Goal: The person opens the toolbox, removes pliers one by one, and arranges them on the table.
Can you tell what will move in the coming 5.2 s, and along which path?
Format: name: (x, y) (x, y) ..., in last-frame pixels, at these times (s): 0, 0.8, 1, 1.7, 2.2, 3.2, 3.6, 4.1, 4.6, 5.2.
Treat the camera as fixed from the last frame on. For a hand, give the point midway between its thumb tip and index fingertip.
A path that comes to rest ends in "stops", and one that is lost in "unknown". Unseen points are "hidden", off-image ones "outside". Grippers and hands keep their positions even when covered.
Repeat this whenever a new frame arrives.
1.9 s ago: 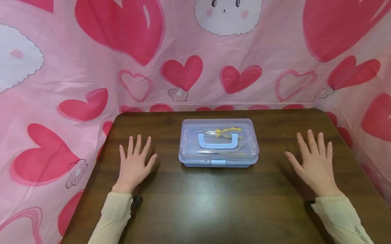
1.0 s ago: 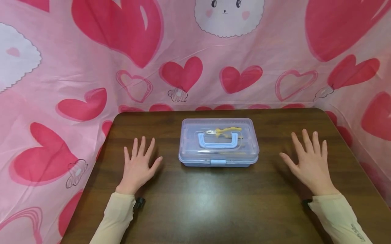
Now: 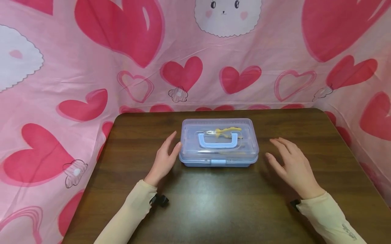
left hand: (178, 139) (184, 138) (185, 139) (185, 140) (185, 140) (185, 140) (185, 140) (186, 140) (185, 140) (183, 145)
right hand: (271, 150) (246, 167) (238, 170) (225, 168) (223, 167) (224, 175) (227, 179) (226, 173) (228, 174) (258, 165)

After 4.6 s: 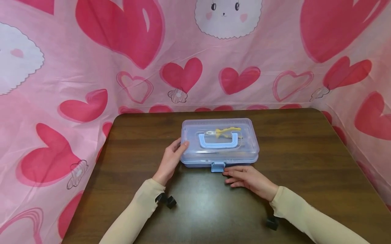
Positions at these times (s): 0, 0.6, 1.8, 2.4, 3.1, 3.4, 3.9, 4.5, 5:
left hand: (185, 140) (183, 145) (181, 150) (179, 143) (176, 127) (177, 119) (178, 112) (181, 115) (183, 120)
right hand: (228, 173) (257, 164) (259, 150) (262, 143) (264, 124) (264, 122) (261, 110) (253, 112) (248, 117)

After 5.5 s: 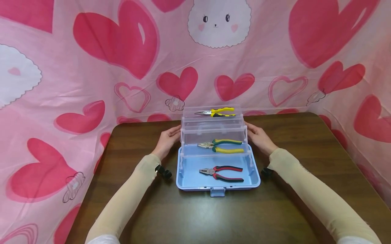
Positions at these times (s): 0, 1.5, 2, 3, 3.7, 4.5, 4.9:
yellow and black needle-nose pliers: (215, 113) (215, 113) (215, 113) (216, 112) (216, 110) (217, 109) (227, 106)
left hand: (181, 129) (179, 162) (179, 166) stops
right hand: (244, 125) (238, 110) (226, 107) (216, 112) (217, 112) (219, 110) (230, 108)

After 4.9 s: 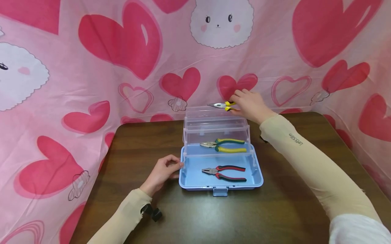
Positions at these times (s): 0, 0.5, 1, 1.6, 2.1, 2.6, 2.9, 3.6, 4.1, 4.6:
yellow and black needle-nose pliers: (229, 106) (248, 111) (271, 122) (300, 139) (312, 147) stops
right hand: (232, 108) (252, 114) (277, 126) (306, 142) (318, 151) (320, 155) (320, 154) (322, 148) (301, 138) (277, 137)

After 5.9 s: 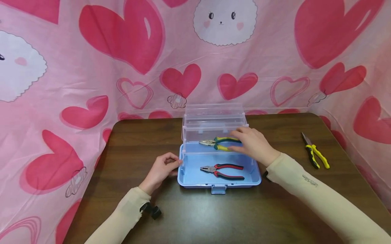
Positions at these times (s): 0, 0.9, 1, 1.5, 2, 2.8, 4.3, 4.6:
green and yellow combination pliers: (218, 143) (217, 142) (217, 142) (218, 143) (219, 142) (223, 138) (281, 139) (288, 143)
right hand: (228, 144) (219, 145) (218, 144) (219, 145) (219, 144) (226, 141) (285, 144) (292, 148)

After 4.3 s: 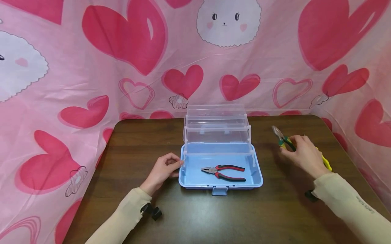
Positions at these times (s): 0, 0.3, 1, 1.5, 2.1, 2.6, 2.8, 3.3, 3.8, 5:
green and yellow combination pliers: (284, 142) (291, 146) (294, 148) (294, 147) (294, 149) (294, 151) (294, 151) (291, 148) stops
right hand: (287, 146) (294, 150) (300, 156) (300, 155) (300, 155) (301, 155) (302, 153) (292, 150) (275, 152) (246, 159)

